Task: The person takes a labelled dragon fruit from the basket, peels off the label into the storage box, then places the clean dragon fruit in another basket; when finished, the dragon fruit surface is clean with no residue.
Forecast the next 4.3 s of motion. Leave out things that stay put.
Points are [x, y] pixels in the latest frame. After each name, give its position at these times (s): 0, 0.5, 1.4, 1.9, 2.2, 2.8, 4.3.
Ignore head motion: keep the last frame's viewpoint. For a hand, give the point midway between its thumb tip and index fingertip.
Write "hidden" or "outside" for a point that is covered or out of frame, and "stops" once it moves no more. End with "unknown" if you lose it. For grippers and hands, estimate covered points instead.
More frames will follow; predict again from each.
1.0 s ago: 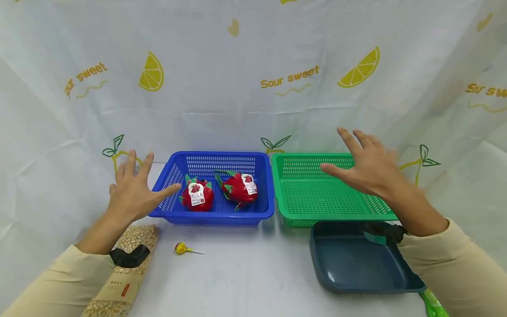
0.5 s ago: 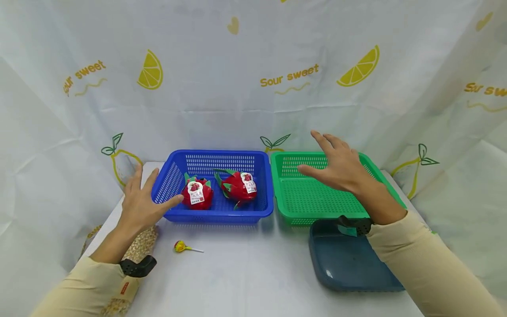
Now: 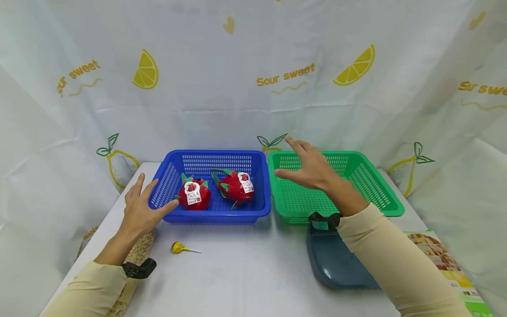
red dragon fruit: [236, 188] [236, 188] [236, 188] [235, 187] [234, 186] [230, 180] [246, 231]
white fruit label sticker: [246, 182] [246, 182] [246, 182] [243, 175] [241, 174] [235, 169] [268, 231]
right hand: [287, 155] [265, 158] [242, 166] [243, 178] [241, 181] [234, 171] [258, 228]

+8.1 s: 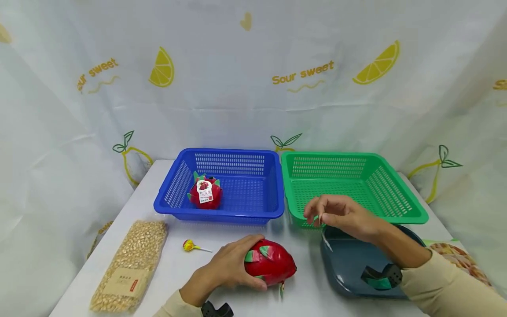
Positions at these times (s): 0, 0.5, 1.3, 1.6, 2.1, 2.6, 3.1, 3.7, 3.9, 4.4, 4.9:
red dragon fruit: [269, 263] [268, 263] [268, 263] [269, 263] [270, 261] [269, 260] [271, 259] [290, 232] [306, 212] [350, 186] [369, 198]
white fruit label sticker: [323, 233] [349, 257] [339, 257] stops
left hand: [272, 262] [272, 261] [273, 260] [273, 261] [275, 260] [275, 256] [278, 258] [297, 232] [315, 210] [357, 185] [376, 197]
right hand: [326, 223] [360, 249] [347, 252] [357, 245] [390, 215] [416, 202] [417, 214] stops

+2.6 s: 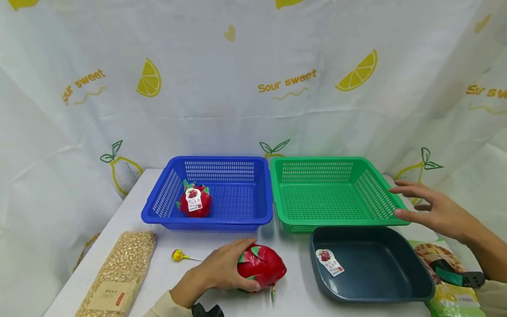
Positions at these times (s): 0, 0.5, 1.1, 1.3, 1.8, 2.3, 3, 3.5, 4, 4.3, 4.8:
red dragon fruit: [260, 267] [262, 266] [278, 237] [293, 216] [337, 190] [356, 201] [360, 204] [356, 203] stops
left hand: [265, 262] [267, 264] [284, 237] [300, 214] [342, 188] [362, 199] [368, 191] [342, 166] [284, 149] [234, 158] [180, 188]
right hand: [399, 203] [402, 215] stops

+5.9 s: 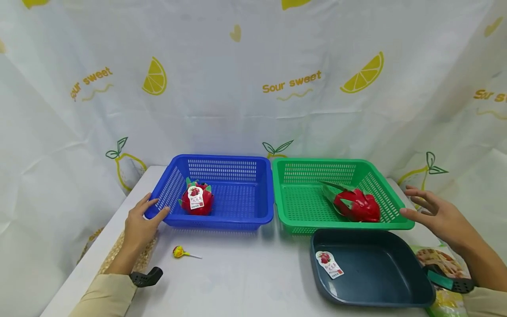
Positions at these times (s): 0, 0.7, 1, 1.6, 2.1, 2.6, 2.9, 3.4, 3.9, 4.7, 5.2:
red dragon fruit: [197, 200] [197, 200] [197, 200] [197, 200] [197, 200] [197, 200] [196, 200] [196, 198] [204, 190] [228, 204] [252, 245]
white fruit label sticker: [196, 197] [196, 197] [196, 197] [196, 197] [196, 197] [196, 197] [195, 196] [195, 194] [204, 180] [235, 195] [265, 236]
right hand: [411, 200] [369, 169] [322, 154] [242, 157] [211, 175] [206, 185] [202, 189] [204, 193] [211, 182] [236, 195] [265, 234]

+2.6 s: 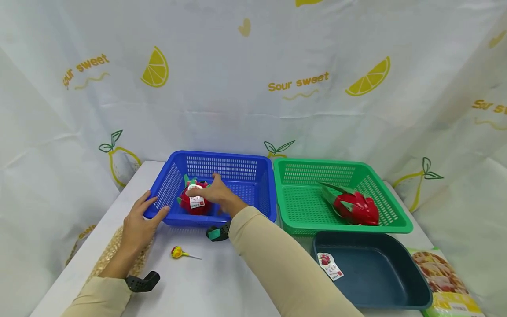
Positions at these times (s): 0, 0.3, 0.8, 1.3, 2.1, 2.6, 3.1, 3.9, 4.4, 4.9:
red dragon fruit: [196, 199] [197, 199] [197, 198] [206, 189] [235, 205] [258, 247] [269, 260] [264, 274] stops
white fruit label sticker: [196, 196] [196, 195] [195, 192] [205, 179] [242, 196] [271, 239] [286, 257] [275, 270] [277, 266] [277, 265]
left hand: [166, 202] [166, 202] [167, 203] [167, 203] [166, 203] [166, 203] [166, 203] [166, 203] [229, 238] [268, 264]
right hand: [207, 184] [203, 187] [204, 192] [212, 180] [241, 196] [270, 236] [284, 253] [280, 262] [285, 257] [286, 257]

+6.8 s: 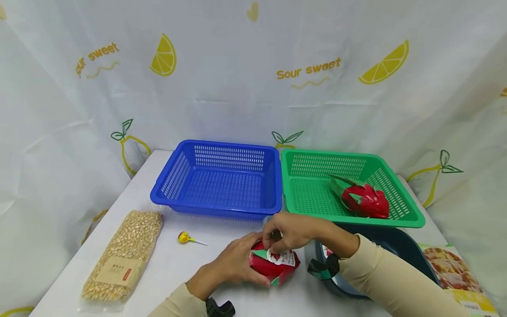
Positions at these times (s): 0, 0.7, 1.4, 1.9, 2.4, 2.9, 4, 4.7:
white fruit label sticker: [281, 256] [287, 255] [336, 237] [366, 265] [362, 259] stops
right hand: [276, 253] [286, 250] [341, 228] [371, 258] [365, 258] [361, 257] [414, 211] [423, 215]

